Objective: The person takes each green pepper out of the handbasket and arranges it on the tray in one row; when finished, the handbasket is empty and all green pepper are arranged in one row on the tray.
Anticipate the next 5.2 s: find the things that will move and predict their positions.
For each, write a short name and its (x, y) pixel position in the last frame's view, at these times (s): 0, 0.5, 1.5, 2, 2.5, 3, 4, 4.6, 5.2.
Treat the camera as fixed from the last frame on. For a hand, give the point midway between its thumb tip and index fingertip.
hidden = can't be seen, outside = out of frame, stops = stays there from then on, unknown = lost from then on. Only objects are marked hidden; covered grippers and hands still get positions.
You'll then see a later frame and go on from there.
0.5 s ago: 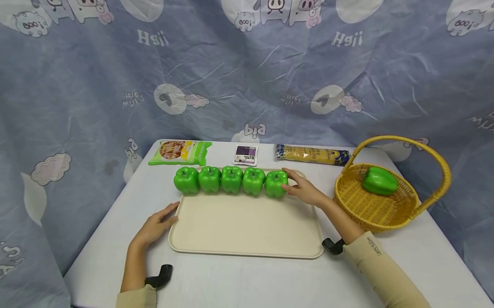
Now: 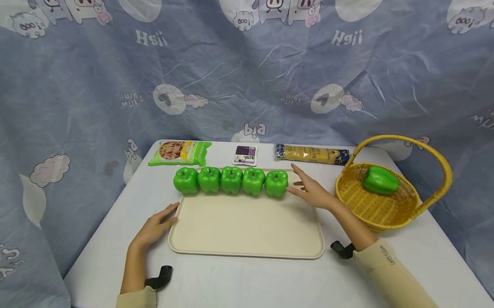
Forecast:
green bell pepper: (381, 181) (381, 181) (375, 179) (376, 180) (375, 179) (374, 181) (312, 184) (305, 186) (304, 185)
right hand: (295, 176) (344, 171) (371, 172) (377, 175) (377, 176) (379, 177) (319, 178) (314, 178) (311, 178)

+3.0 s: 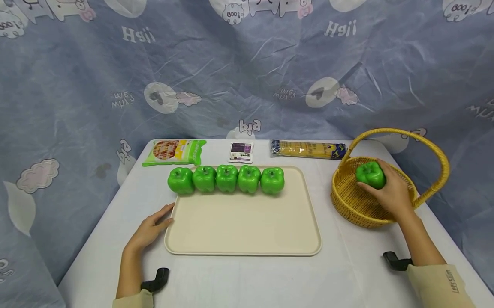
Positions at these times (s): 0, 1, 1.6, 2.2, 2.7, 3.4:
green bell pepper: (370, 175) (308, 181) (301, 183) stops
right hand: (375, 171) (315, 175) (310, 175) (307, 175) (306, 178) (305, 179)

